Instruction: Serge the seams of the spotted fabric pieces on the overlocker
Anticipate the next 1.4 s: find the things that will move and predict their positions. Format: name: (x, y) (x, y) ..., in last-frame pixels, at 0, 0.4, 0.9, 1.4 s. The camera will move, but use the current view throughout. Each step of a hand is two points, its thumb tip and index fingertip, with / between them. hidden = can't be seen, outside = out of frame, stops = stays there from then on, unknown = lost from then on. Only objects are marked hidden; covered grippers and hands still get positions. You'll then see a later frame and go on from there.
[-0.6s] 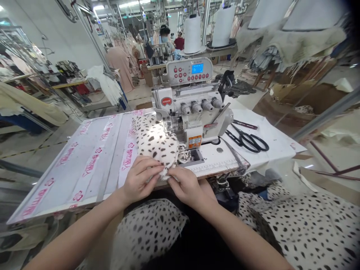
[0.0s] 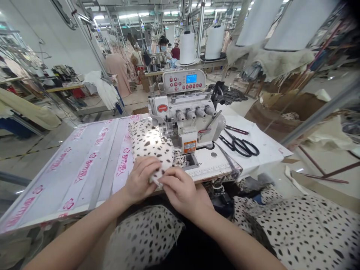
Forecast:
spotted fabric piece: (152, 146) (152, 142) (147, 133) (136, 126)
left hand: (158, 173)/(162, 164) (149, 158)/(162, 149) (145, 146)/(157, 144) (149, 131)/(152, 130)
right hand: (167, 181)/(158, 182) (169, 177)/(161, 179) (171, 152)/(165, 154) (178, 168)/(174, 168)

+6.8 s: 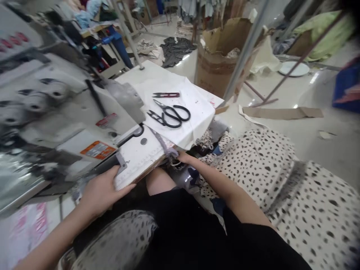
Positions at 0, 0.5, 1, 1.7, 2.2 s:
stack of spotted fabric pieces: (121, 241) (121, 241) (141, 259) (147, 228) outside
left hand: (133, 182)/(122, 170) (129, 189)/(120, 176) outside outside unknown
right hand: (175, 150)/(176, 149) (184, 170)/(181, 170) (123, 253)/(118, 233) outside unknown

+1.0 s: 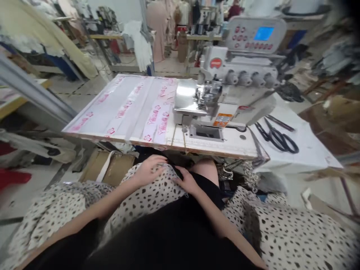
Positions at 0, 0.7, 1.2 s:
stack of spotted fabric pieces: (147, 195) (168, 184) (63, 208)
left hand: (163, 169)/(165, 163) (112, 205)/(114, 196) outside
right hand: (174, 179)/(175, 167) (133, 183)/(138, 181) outside

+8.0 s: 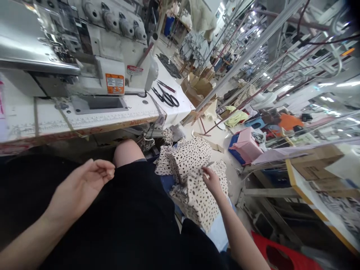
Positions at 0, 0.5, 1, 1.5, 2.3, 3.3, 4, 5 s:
spotted fabric piece: (202, 194) (191, 173) (192, 175) (189, 167) (122, 196) (113, 195) (84, 189) hidden
right hand: (204, 175)/(201, 169) (176, 154)/(177, 152) (179, 156)/(179, 155) (193, 158)/(191, 157) (123, 181)/(126, 171) (100, 173)/(88, 173) (96, 199)/(93, 173) outside

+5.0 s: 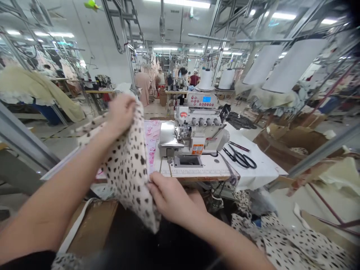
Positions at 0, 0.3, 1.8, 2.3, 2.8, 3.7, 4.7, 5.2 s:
spotted fabric piece: (128, 165) (155, 179) (165, 161) (171, 159) (168, 155) (168, 149) (172, 144) (171, 143)
left hand: (135, 110)/(139, 110) (175, 139)/(175, 144) (174, 134)/(175, 135) (177, 141)/(181, 139) (175, 132)/(174, 134) (170, 122)/(172, 122) (176, 145)/(184, 143) (170, 143)/(172, 133)
right hand: (151, 190)/(152, 195) (176, 190)/(175, 187) (183, 147)/(183, 148) (179, 166)/(180, 174) (177, 166)/(177, 168) (173, 165)/(173, 161) (175, 152)/(175, 159) (176, 152)/(172, 154)

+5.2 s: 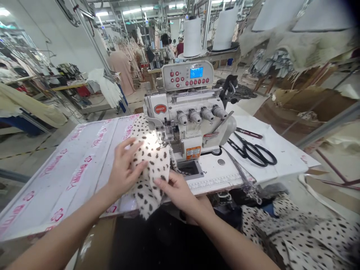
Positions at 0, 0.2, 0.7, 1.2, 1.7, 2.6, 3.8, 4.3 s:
spotted fabric piece: (147, 164) (143, 164) (142, 159) (146, 154) (145, 147) (145, 152) (135, 139) (123, 131)
left hand: (147, 163)/(147, 146) (123, 165)/(121, 157) (154, 169)/(166, 158) (155, 164)/(167, 154) (156, 164)/(168, 154) (151, 189)/(161, 186) (143, 153)/(155, 149) (146, 134)/(150, 135)
right hand: (156, 180)/(153, 179) (154, 191)/(153, 195) (156, 184)/(167, 195) (149, 190)/(156, 197) (159, 175)/(161, 183) (167, 191)/(160, 194) (171, 161)/(160, 164) (179, 177)/(174, 167)

